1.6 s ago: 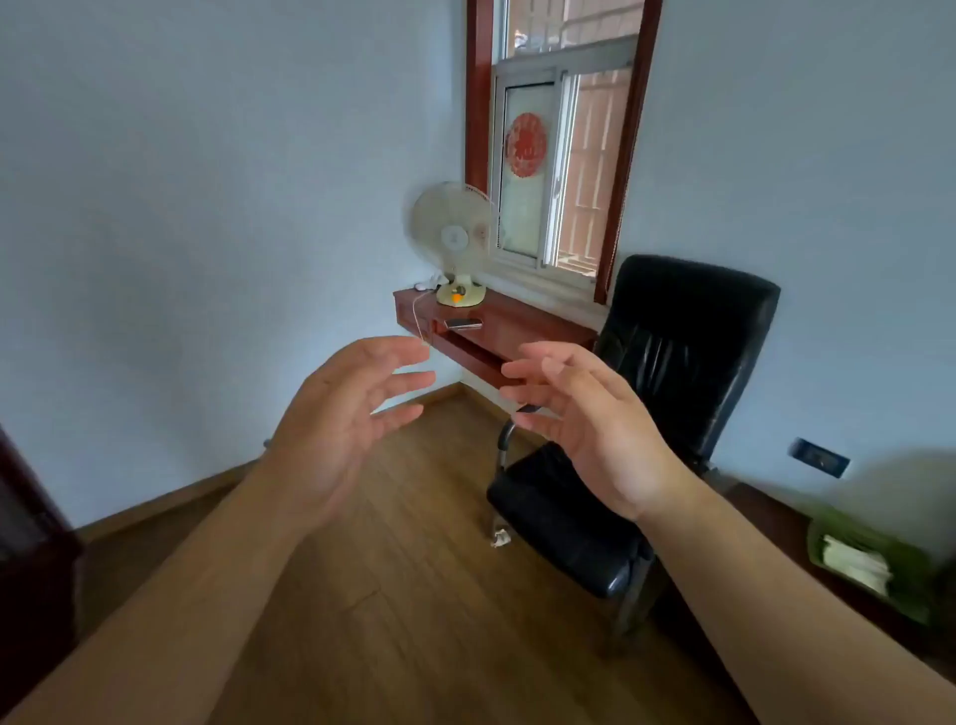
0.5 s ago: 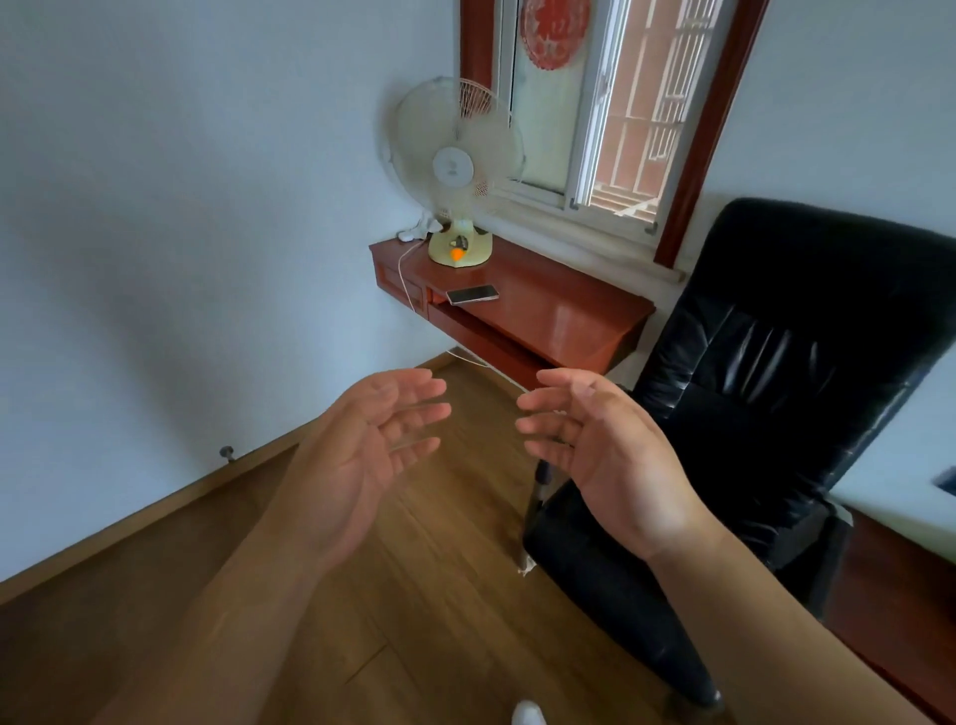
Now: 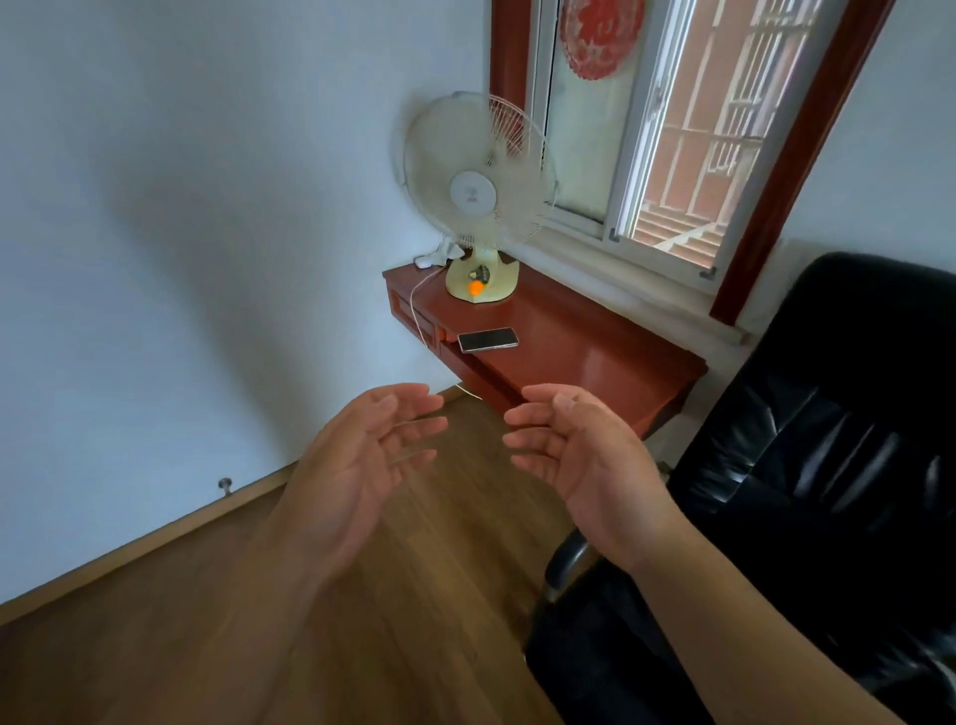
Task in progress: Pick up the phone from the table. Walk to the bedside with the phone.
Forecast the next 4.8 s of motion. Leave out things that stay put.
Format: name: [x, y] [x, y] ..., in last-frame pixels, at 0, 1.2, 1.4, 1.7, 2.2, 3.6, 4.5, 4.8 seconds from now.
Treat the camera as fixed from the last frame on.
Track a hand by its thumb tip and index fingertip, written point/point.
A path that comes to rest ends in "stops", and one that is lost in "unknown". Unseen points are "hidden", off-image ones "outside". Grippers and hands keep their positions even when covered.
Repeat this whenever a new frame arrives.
black smartphone: [487, 339] [487, 339] [487, 339] [487, 339] [487, 339] [499, 290] [520, 339] [493, 464]
left hand: [391, 402]/[428, 393] [427, 281]/[436, 283] [435, 288]/[445, 288] [441, 308]/[448, 310] [455, 339]/[460, 342] [476, 282]/[480, 282] [498, 317]/[502, 306] [481, 415]/[486, 403]
right hand: [554, 401]/[519, 394] [468, 259]/[460, 259] [481, 270]/[472, 264] [484, 288]/[477, 285] [490, 317]/[485, 318] [509, 259]/[504, 257] [498, 323]/[507, 319] [399, 445]/[424, 442]

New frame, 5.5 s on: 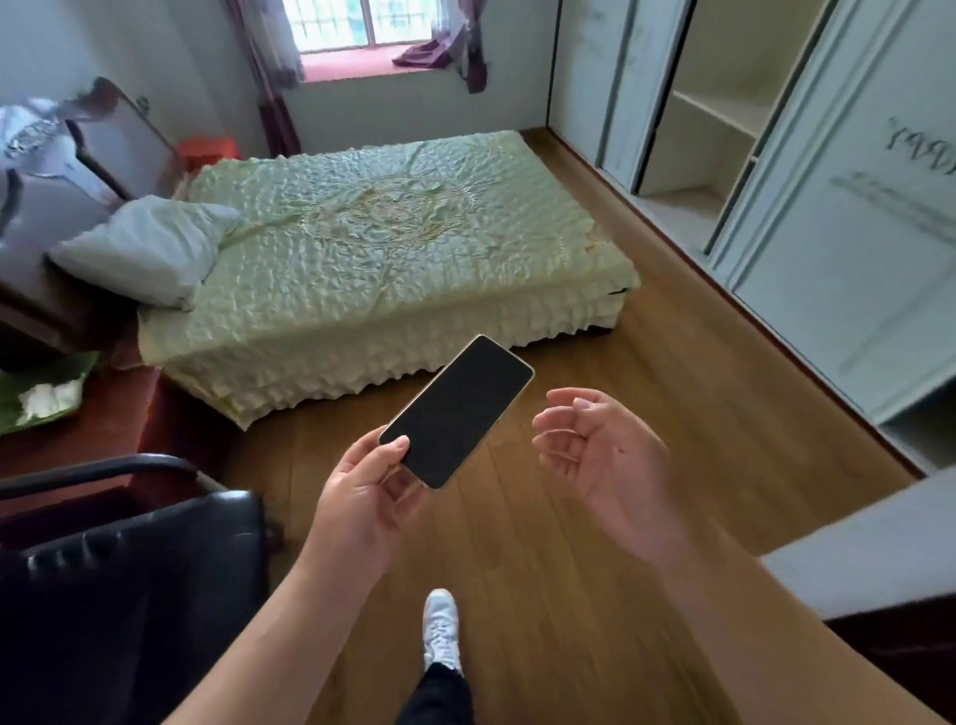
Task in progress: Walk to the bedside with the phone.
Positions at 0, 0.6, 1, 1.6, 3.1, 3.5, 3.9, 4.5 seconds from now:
black smartphone: [457, 411] [570, 230] [623, 211] [732, 150] [756, 57] [744, 28] [693, 25] [630, 1]
left hand: [407, 447]/[397, 433] [533, 250]/[529, 231] [588, 221]/[585, 213] [706, 153]/[695, 151] [741, 59]/[737, 62] [734, 29]/[729, 31] [687, 29]/[680, 30] [625, 3]/[620, 6]
right hand: [573, 412]/[548, 399] [649, 232]/[635, 233] [693, 206]/[680, 204] [811, 130]/[796, 130] [805, 36]/[796, 35] [790, 10]/[783, 8] [744, 3]/[736, 6] outside

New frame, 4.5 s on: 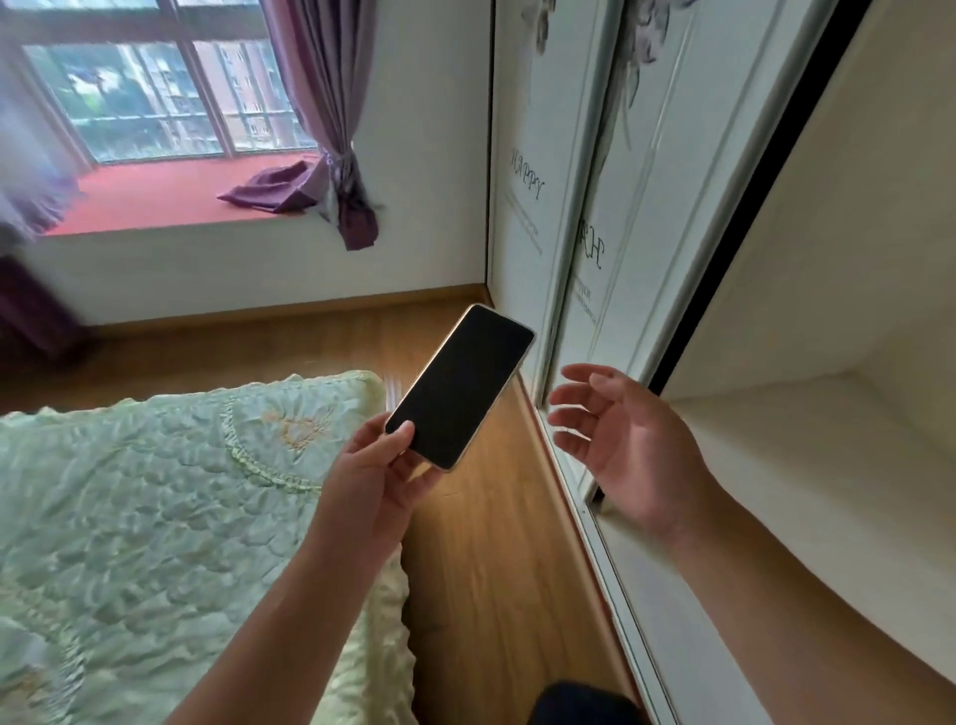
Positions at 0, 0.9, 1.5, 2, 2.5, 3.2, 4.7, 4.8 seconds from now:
black smartphone: [460, 386] [422, 185] [369, 138] [305, 111] [256, 91] [137, 111] outside outside
left hand: [413, 435]/[410, 415] [402, 209]/[401, 201] [354, 155]/[352, 153] [292, 127]/[290, 124] [249, 105]/[247, 100] [137, 123]/[128, 121] outside outside
right hand: [590, 385]/[562, 378] [497, 170]/[482, 171] [414, 111]/[404, 113] [348, 88]/[339, 90] [292, 75]/[285, 77] [161, 92]/[155, 94] outside outside

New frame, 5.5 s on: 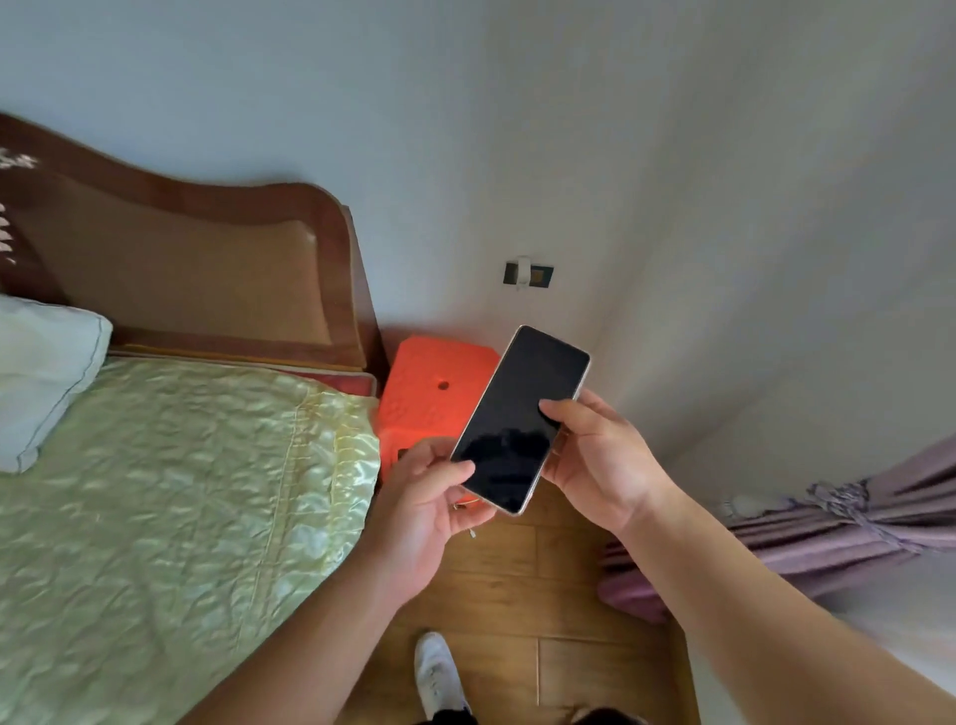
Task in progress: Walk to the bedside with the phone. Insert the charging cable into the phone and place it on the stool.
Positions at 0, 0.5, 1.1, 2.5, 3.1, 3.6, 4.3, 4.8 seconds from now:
black smartphone: [520, 419] [504, 402] [473, 387] [432, 499] [435, 499] [433, 496] [432, 469] [444, 460]
white charging cable: [472, 531] [472, 531] [472, 531] [472, 531] [505, 468] [504, 473] [491, 488] [486, 491]
left hand: [472, 470]/[473, 454] [490, 389]/[488, 385] [461, 390]/[465, 376] [427, 502]/[425, 495] [429, 502]/[428, 495] [428, 500]/[426, 493] [425, 472]/[424, 467] [436, 461]/[429, 454]
right hand: [543, 408]/[527, 386] [517, 374]/[499, 369] [548, 368]/[538, 370] [472, 531]/[466, 525] [476, 541]/[470, 540] [470, 549]/[465, 545] [462, 513]/[459, 515] [480, 493]/[476, 494]

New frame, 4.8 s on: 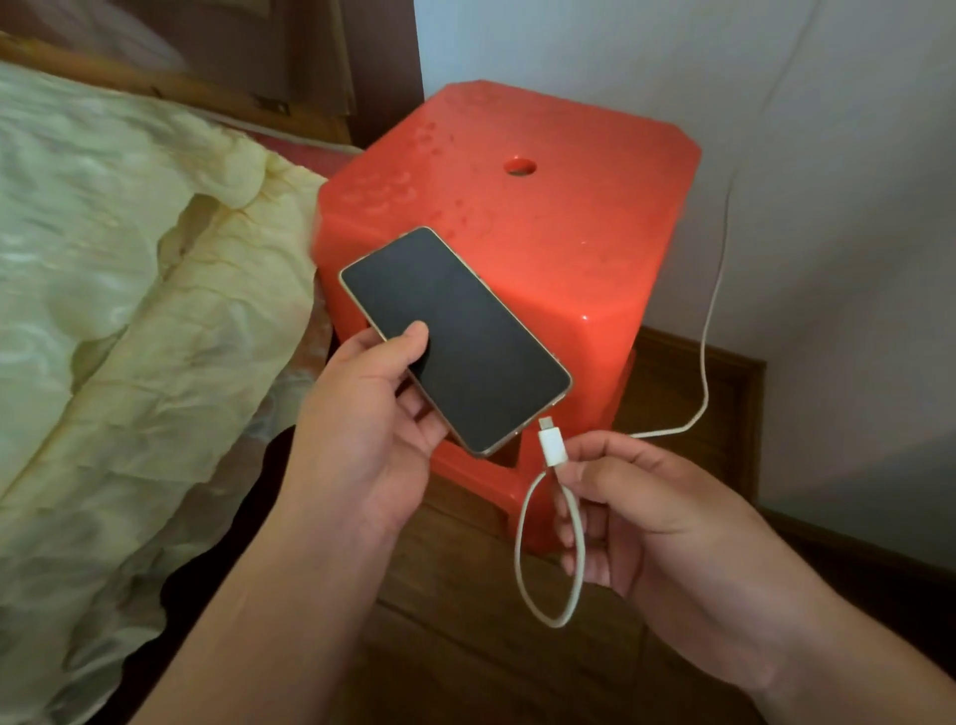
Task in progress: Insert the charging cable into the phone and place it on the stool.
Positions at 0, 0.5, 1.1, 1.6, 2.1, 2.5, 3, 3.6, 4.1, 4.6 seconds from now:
black smartphone: [456, 341] [470, 344] [469, 341] [458, 342] [453, 348] [463, 355] [478, 353] [557, 257] [553, 211] [548, 223]
white charging cable: [705, 396] [715, 399] [713, 396] [712, 399] [715, 402] [717, 408] [730, 406] [661, 427] [708, 412] [693, 403]
left hand: [427, 331]/[415, 308] [440, 334]/[430, 307] [439, 336]/[429, 313] [424, 338]/[417, 311] [421, 341]/[413, 313] [430, 346]/[420, 322] [449, 349]/[441, 321] [533, 240]/[526, 225] [527, 174]/[527, 179] [486, 146]/[473, 168]
right hand: [553, 481]/[535, 480] [565, 478]/[551, 490] [555, 470]/[545, 487] [541, 480]/[535, 497] [546, 477]/[540, 499] [542, 485]/[539, 505] [568, 484]/[554, 496] [748, 323]/[712, 331] [779, 264]/[738, 274] [727, 266]/[692, 272]

